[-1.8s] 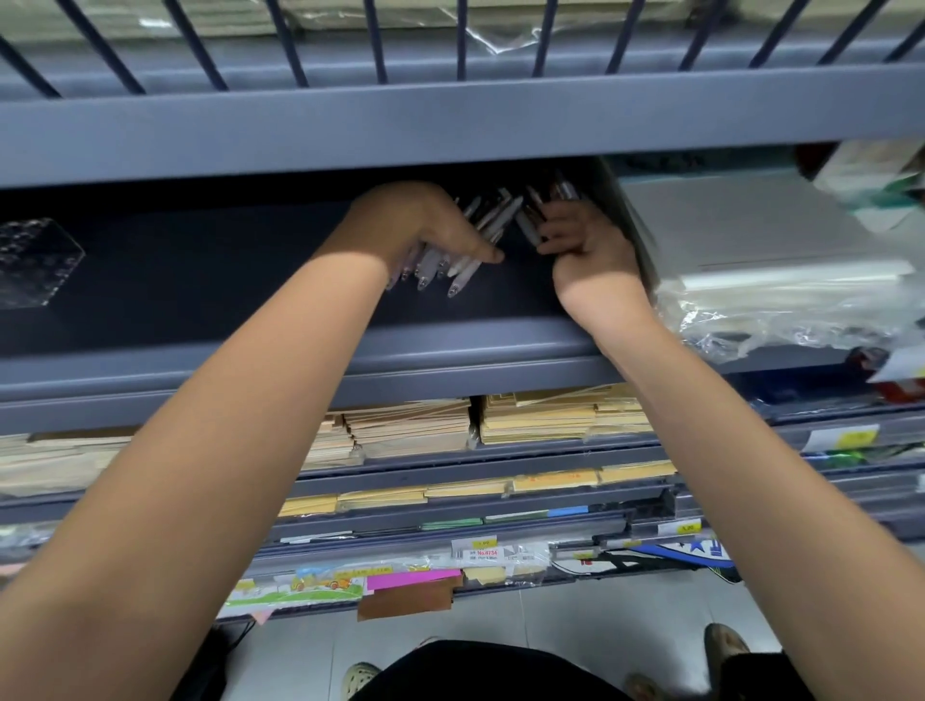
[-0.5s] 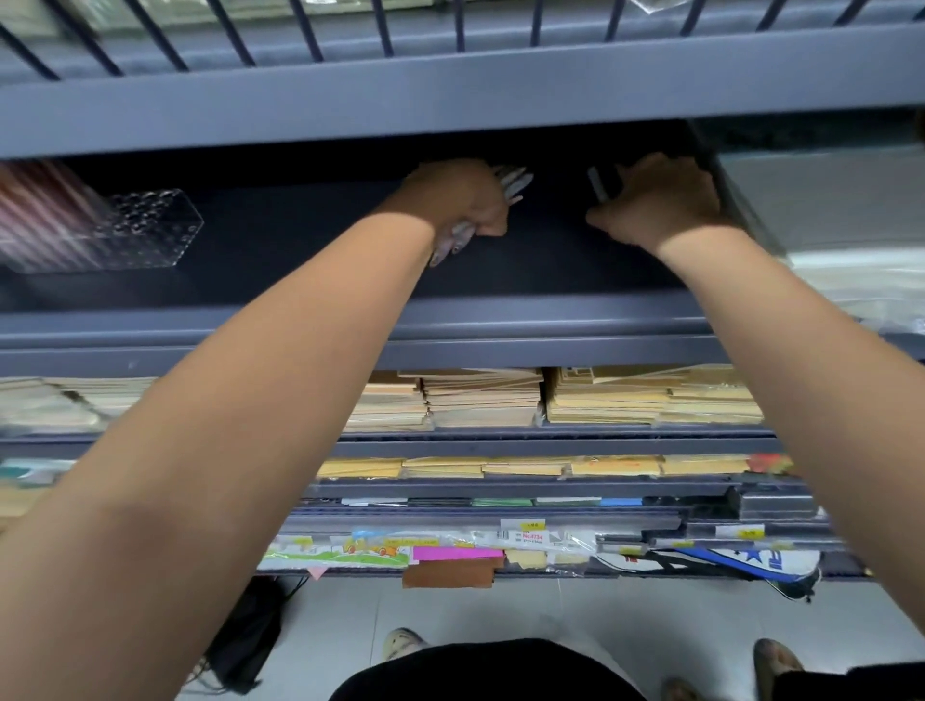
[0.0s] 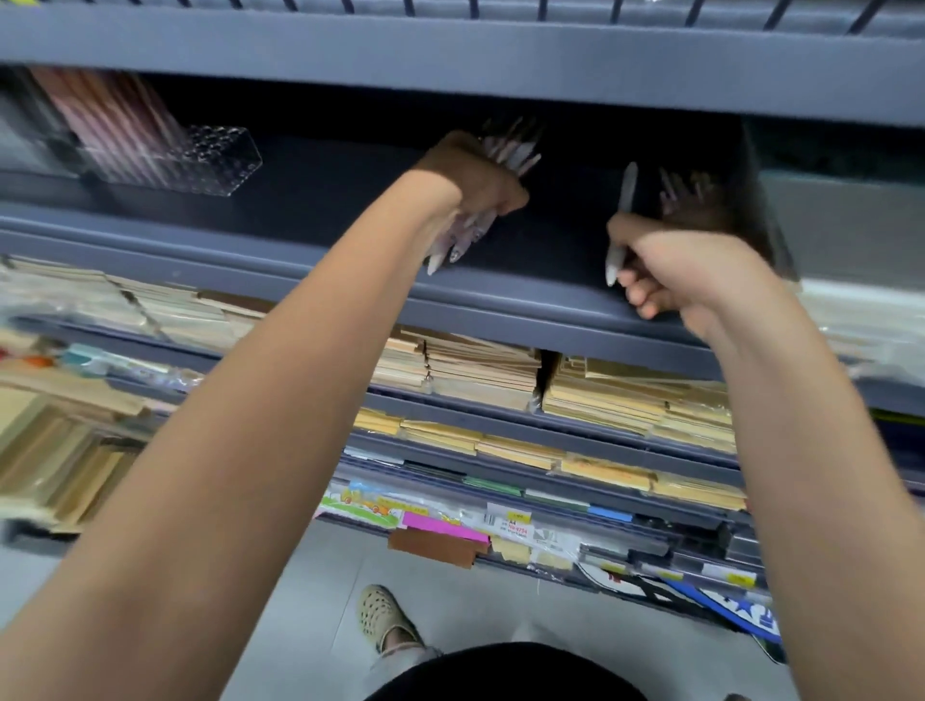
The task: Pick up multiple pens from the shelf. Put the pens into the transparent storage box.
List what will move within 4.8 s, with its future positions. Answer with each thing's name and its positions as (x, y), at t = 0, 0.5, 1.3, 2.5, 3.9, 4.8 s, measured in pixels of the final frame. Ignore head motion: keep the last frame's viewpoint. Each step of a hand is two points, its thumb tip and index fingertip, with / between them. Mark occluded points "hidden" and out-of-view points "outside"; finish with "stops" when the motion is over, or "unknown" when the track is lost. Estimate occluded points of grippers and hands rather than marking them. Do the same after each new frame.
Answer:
bunch of pink and gray pens: (481, 197) (257, 288) outside outside outside outside
gray pen: (622, 224) (447, 246) outside (5, 132) (46, 105) hidden
left hand: (504, 208)/(495, 209) (288, 292)/(296, 265) outside outside outside outside
right hand: (607, 231)/(609, 270) (417, 288)/(414, 297) outside/(1, 290) (4, 142)/outside (28, 93)/(64, 104) (3, 153)/(15, 158)

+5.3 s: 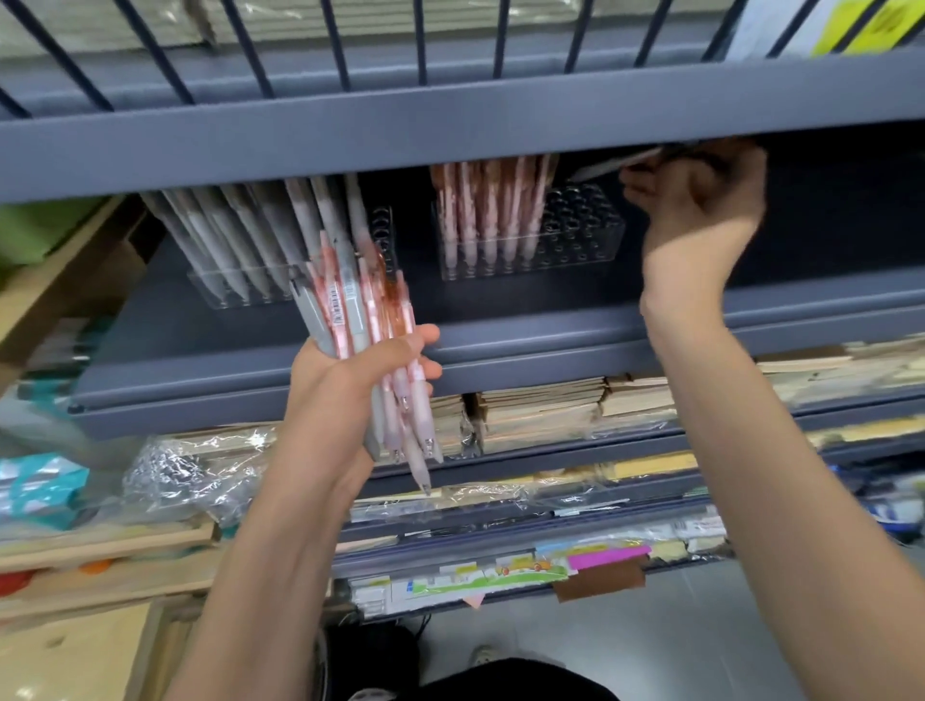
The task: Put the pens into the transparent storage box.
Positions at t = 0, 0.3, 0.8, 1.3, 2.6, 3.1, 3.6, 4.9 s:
bunch of pink and gray pens: (373, 354) (375, 350) (380, 351) (372, 352) (382, 345) (374, 350) (375, 360) (335, 362)
pink pen: (643, 156) (567, 167) hidden hidden (578, 170) hidden hidden hidden
left hand: (422, 341)/(410, 324) (419, 340)/(416, 328) (420, 344)/(422, 330) (416, 337)/(410, 326) (427, 336)/(430, 328) (420, 333)/(430, 332) (414, 342)/(427, 338) (363, 323)/(375, 316)
right hand: (674, 175)/(689, 149) (594, 149)/(583, 152) (565, 159)/(556, 149) (562, 158)/(563, 134) (655, 159)/(630, 141) unknown

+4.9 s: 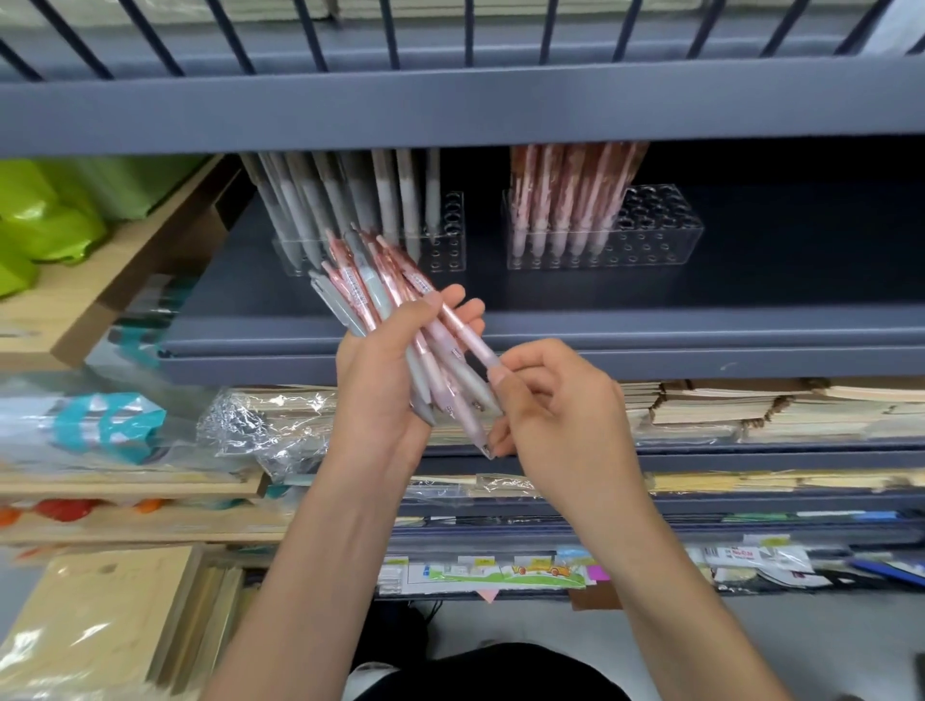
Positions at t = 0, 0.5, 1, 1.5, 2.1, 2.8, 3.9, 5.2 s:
bunch of pink and gray pens: (405, 335) (413, 335) (426, 325) (431, 323) (423, 323) (407, 333) (450, 363) (436, 344)
pink pen: (441, 306) (439, 302) (514, 325) (532, 327) (704, 178) (622, 191) hidden hidden
pink pen: hidden hidden hidden hidden hidden (438, 280) (643, 253) hidden
left hand: (437, 301)/(445, 296) (444, 312)/(448, 300) (467, 314)/(476, 308) (471, 309)/(477, 306) (463, 305)/(475, 306) (458, 307)/(448, 308) (490, 329)/(490, 331) (471, 300)/(483, 311)
right hand: (495, 364)/(496, 376) (497, 363)/(504, 356) (527, 402)/(546, 389) (540, 358)/(547, 402) (715, 178)/(721, 168) (640, 184)/(642, 187) (667, 241)/(661, 239) (629, 267)/(622, 280)

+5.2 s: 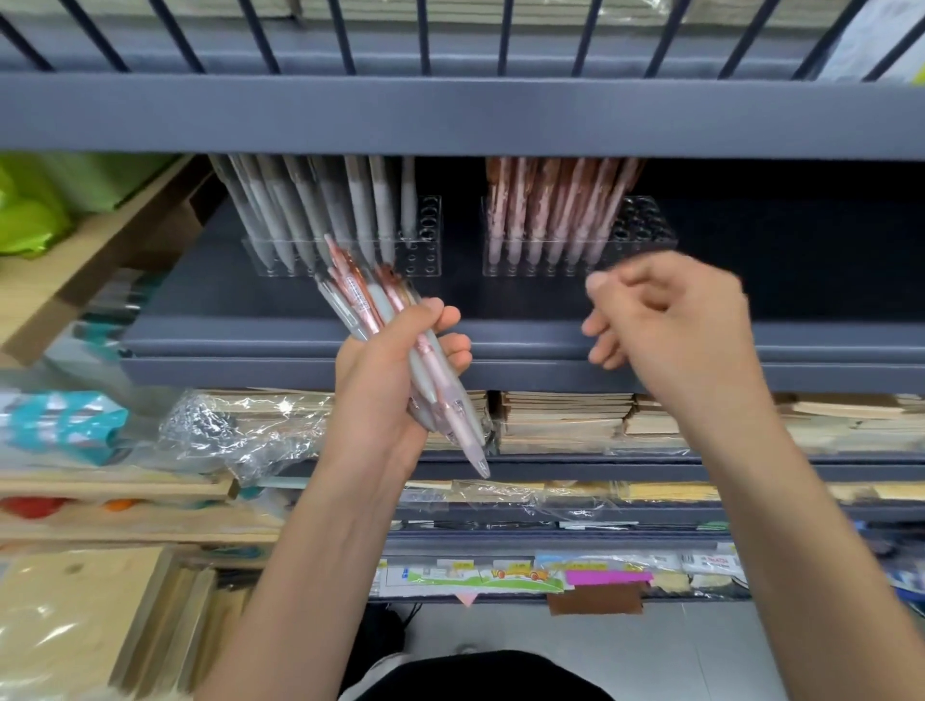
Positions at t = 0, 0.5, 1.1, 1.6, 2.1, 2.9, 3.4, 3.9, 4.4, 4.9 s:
bunch of pink and gray pens: (405, 351) (392, 363) (388, 424) (414, 421) (511, 353) (572, 373) (558, 388) (521, 386) (556, 378) (453, 375)
pink pen: hidden hidden (423, 409) (485, 430) (597, 399) (740, 172) (613, 193) hidden hidden hidden
gray pen: hidden hidden hidden hidden hidden (590, 378) (581, 391) (553, 392) (607, 405) (521, 290)
gray pen: hidden hidden hidden hidden hidden hidden (549, 362) (520, 366) (569, 366) (458, 358)
left hand: (443, 307)/(453, 319) (441, 325)/(443, 348) (402, 368)/(428, 381) (437, 368)/(437, 376) (555, 323)/(548, 333) (580, 337)/(632, 335) (571, 341)/(610, 335) (559, 343)/(542, 343) (607, 340)/(594, 330) (491, 342)/(478, 343)
right hand: (599, 280)/(592, 292) (449, 459)/(467, 428) (481, 468)/(472, 462) (544, 507)/(549, 515) (619, 419)/(629, 435) (731, 170)/(736, 183) (615, 177)/(604, 188) (604, 194)/(599, 167) (600, 314)/(588, 313) (528, 235)/(531, 240)

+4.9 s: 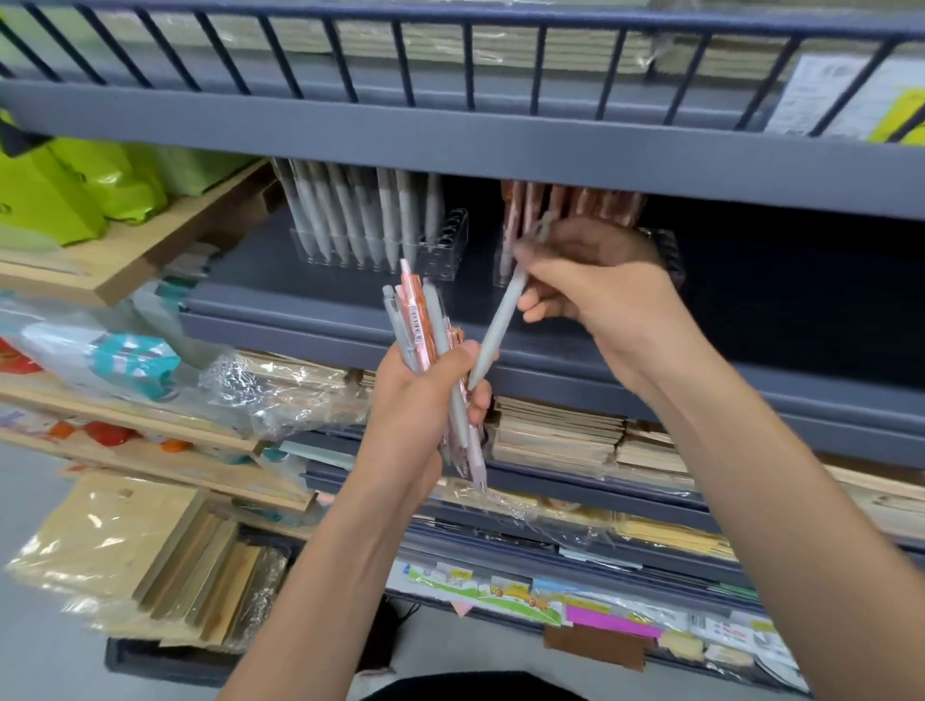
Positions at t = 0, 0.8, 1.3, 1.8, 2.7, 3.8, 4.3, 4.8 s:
bunch of pink and gray pens: (437, 369) (309, 373) (297, 384) (317, 390) (398, 372) (351, 364) (328, 365) (316, 360)
gray pen: (509, 301) (434, 211) (429, 219) stops
gray pen: (444, 354) (320, 362) (309, 373) (328, 379) (436, 315) (463, 195) hidden hidden
pink pen: hidden hidden hidden hidden hidden (371, 396) (348, 394) (339, 386)
left hand: (475, 344)/(464, 343) (342, 345)/(339, 347) (331, 354)/(333, 359) (354, 361)/(354, 364) (438, 341)/(451, 353) (383, 340)/(388, 339) (354, 337)/(371, 333) (342, 332)/(363, 329)
right hand: (516, 251)/(520, 256) (432, 169)/(453, 180) (420, 169)/(436, 198) (411, 184)/(433, 191) (457, 248)/(453, 264) (494, 194)/(489, 196) (467, 187)/(479, 189) (467, 201)/(458, 219)

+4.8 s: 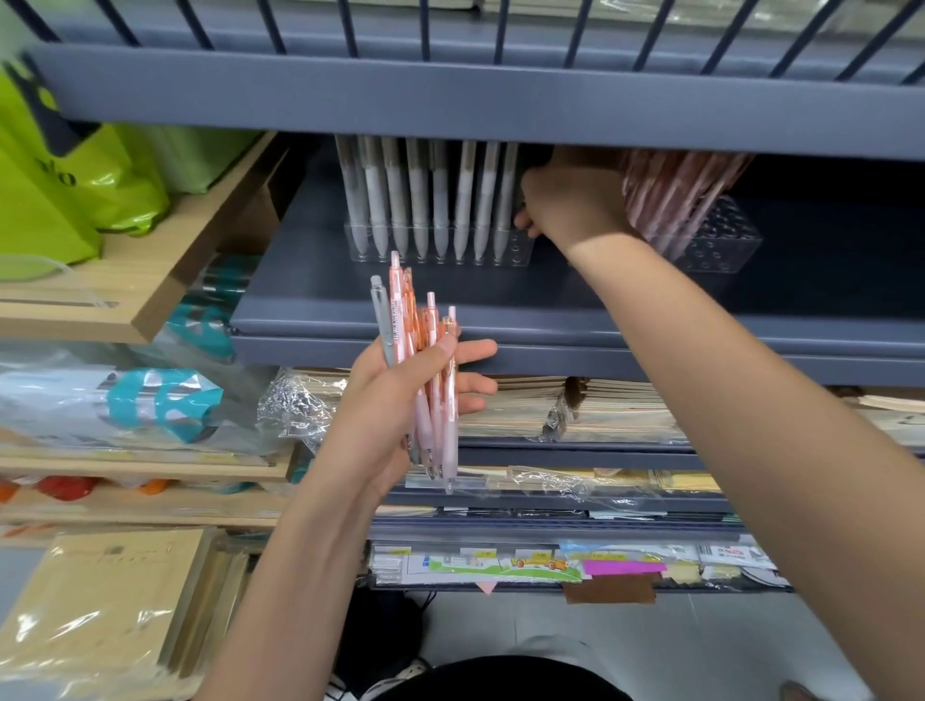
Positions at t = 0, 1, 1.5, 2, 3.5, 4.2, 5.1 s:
bunch of pink and gray pens: (419, 369) (478, 384) (569, 380) (599, 366) (492, 358) (528, 353) (521, 352)
pink pen: (451, 393) (563, 314) (653, 316) (820, 192) hidden hidden hidden
pink pen: hidden (500, 404) (591, 388) (628, 380) (533, 363) (816, 186) hidden
left hand: (452, 334)/(461, 328) (523, 362)/(521, 363) (620, 367)/(602, 368) (641, 339)/(648, 352) (543, 344)/(545, 341) (560, 307)/(546, 316) (545, 336)/(579, 347)
right hand: (545, 177)/(525, 198) (609, 245)/(601, 254) (673, 278)/(686, 251) (853, 208)/(875, 190) (563, 296)/(559, 301) (910, 172)/(912, 154) (767, 145)/(751, 138)

